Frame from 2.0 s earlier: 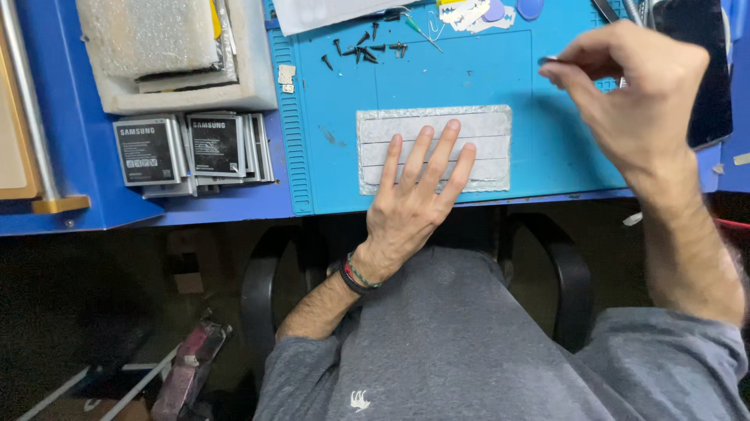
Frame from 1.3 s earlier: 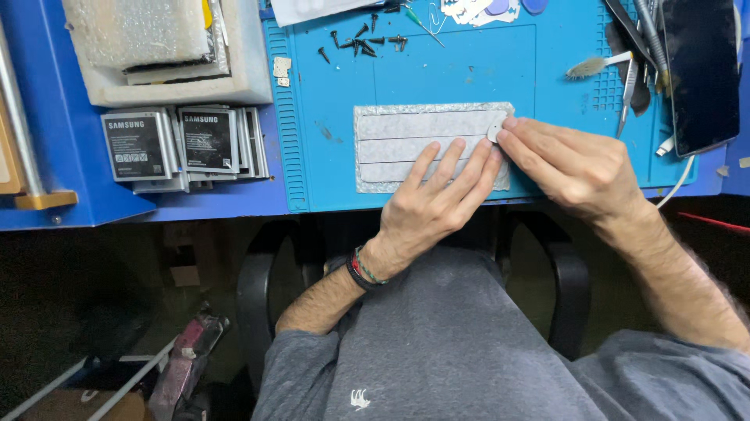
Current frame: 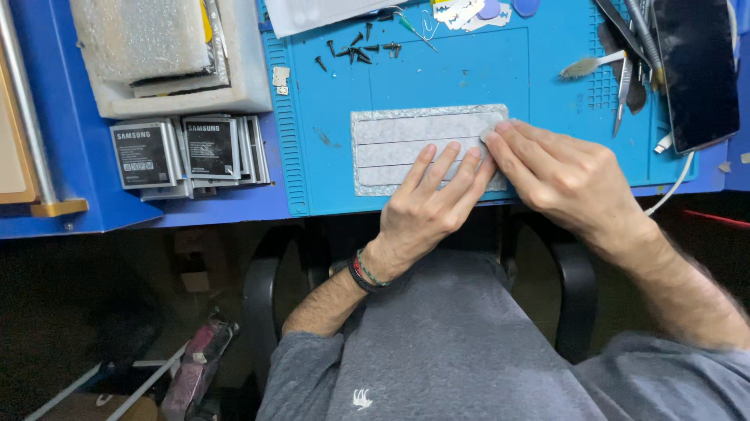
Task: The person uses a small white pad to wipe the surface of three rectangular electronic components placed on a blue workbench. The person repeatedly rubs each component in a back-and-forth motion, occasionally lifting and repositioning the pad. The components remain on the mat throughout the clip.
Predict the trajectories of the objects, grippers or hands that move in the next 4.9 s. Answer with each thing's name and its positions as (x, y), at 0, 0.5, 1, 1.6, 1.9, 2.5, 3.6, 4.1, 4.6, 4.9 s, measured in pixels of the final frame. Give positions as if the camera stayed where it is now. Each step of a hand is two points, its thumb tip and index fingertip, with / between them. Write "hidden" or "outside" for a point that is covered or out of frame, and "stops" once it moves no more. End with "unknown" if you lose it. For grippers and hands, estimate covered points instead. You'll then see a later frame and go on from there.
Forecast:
small round white pad: (487, 136) (491, 140) (490, 130) (486, 125) (491, 136) (482, 127) (488, 139) (471, 127) (484, 128) (485, 128)
right hand: (505, 151)/(492, 140) (509, 156)/(496, 145) (508, 150)/(492, 137) (510, 153)/(490, 137) (521, 160)/(496, 142) (510, 155)/(486, 137) (525, 164)/(495, 143) (502, 155)/(475, 137) (515, 160)/(486, 141) (517, 158)/(487, 142)

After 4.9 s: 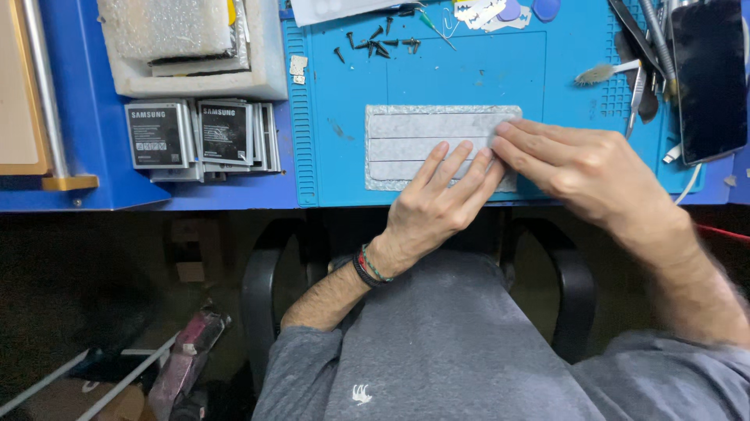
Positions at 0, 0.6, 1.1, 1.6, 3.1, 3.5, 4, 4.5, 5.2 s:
small round white pad: (498, 130) (501, 134) (495, 137) (486, 130) (498, 133) (494, 129) (483, 131) (473, 126) (458, 123)
left hand: (488, 176)/(500, 161) (490, 172)/(501, 161) (484, 168)/(487, 170) (484, 170)/(487, 170) (486, 170)/(486, 176) stops
right hand: (528, 161)/(499, 144) (532, 167)/(502, 146) (526, 172)/(499, 148) (513, 166)/(487, 144) (531, 173)/(500, 143) (522, 169)/(496, 138) (514, 171)/(487, 143) (501, 166)/(476, 137) (480, 154)/(458, 135)

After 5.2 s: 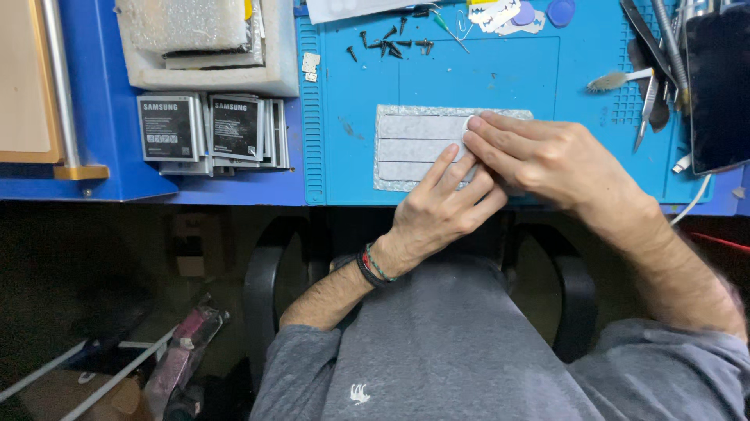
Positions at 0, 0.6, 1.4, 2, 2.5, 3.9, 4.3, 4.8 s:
small round white pad: (470, 127) (477, 127) (503, 142) (498, 140) (473, 123) (498, 136) (494, 131) (483, 134)
right hand: (491, 159)/(470, 140) (498, 157)/(475, 141) (533, 182)/(503, 155) (531, 177)/(499, 153) (491, 153)/(473, 136) (531, 177)/(500, 145) (521, 164)/(495, 140) (517, 176)/(487, 149)

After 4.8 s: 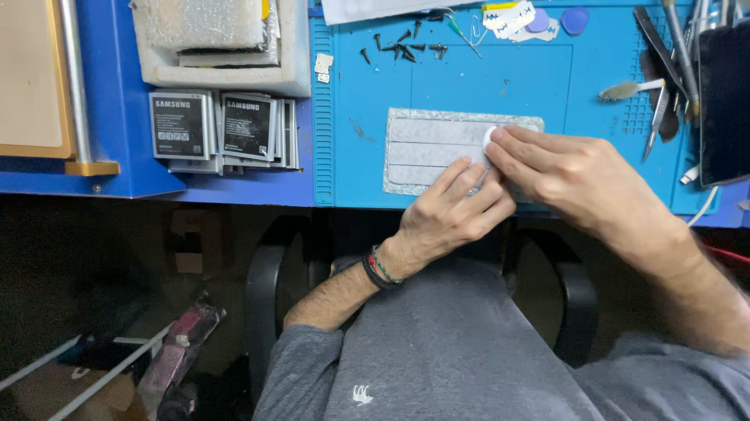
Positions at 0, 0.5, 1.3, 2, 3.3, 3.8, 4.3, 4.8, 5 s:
small round white pad: (490, 138) (469, 124) (493, 143) (481, 137) (457, 129) (470, 139) (451, 127) (477, 138) (445, 127)
left hand: (498, 186)/(501, 193) (501, 186)/(504, 195) (498, 186)/(498, 193) (503, 189)/(504, 196) (502, 192)/(501, 196) (495, 197)/(494, 197) (471, 188)/(476, 178) (473, 186)/(481, 177) (474, 191)/(475, 181)
right hand: (522, 180)/(493, 153) (491, 157)/(467, 137) (529, 183)/(495, 155) (509, 182)/(480, 150) (478, 160)/(454, 141) (495, 181)/(469, 149) (473, 154)/(450, 139) (498, 174)/(474, 154) (458, 150)/(440, 140)

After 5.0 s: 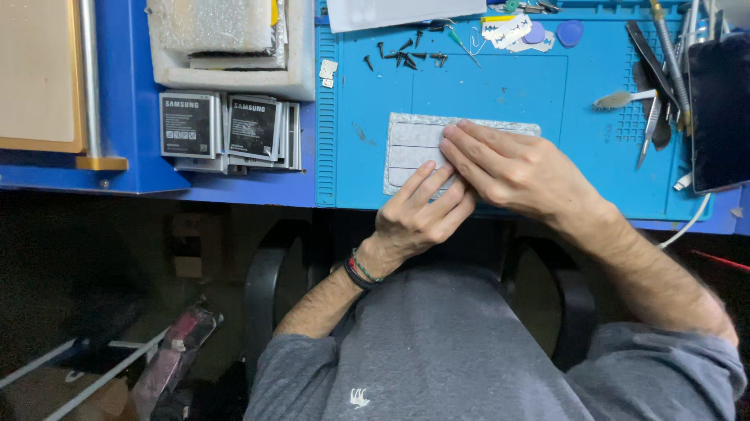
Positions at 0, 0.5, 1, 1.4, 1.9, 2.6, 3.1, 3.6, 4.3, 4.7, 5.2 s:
small round white pad: (449, 133) (471, 142) (466, 136) (475, 142) (450, 131) (454, 138) (434, 132) (449, 145) (436, 136) (423, 125) (455, 133)
right hand: (461, 155)/(444, 146) (493, 171)/(468, 154) (485, 165)/(465, 147) (499, 173)/(475, 155) (466, 158)/(445, 142) (471, 161)/(453, 150) (445, 154)/(434, 143) (466, 169)/(455, 159) (448, 157)/(435, 147) (435, 147)/(423, 137) (469, 151)/(455, 144)

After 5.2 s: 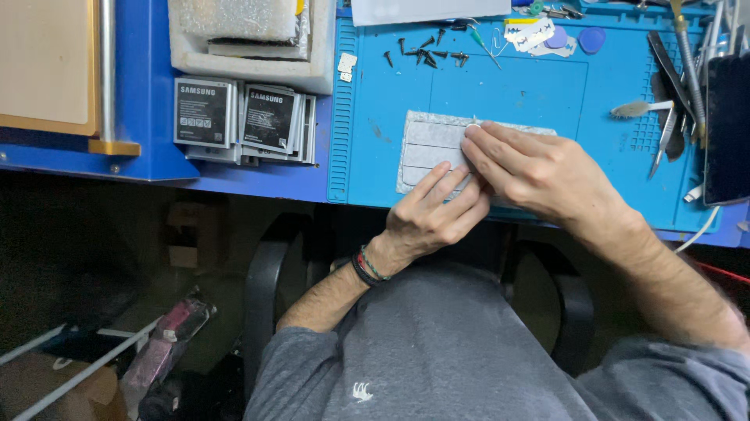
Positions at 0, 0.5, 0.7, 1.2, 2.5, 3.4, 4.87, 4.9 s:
small round white pad: (470, 133) (456, 126) (456, 125) (459, 138) (446, 134) (445, 138) (430, 128) (437, 133)
right hand: (484, 153)/(469, 145) (471, 156)/(455, 138) (470, 152)/(453, 137) (468, 157)/(456, 149) (454, 152)/(443, 145) (457, 157)/(449, 150) (442, 150)/(434, 142) (449, 153)/(440, 145)

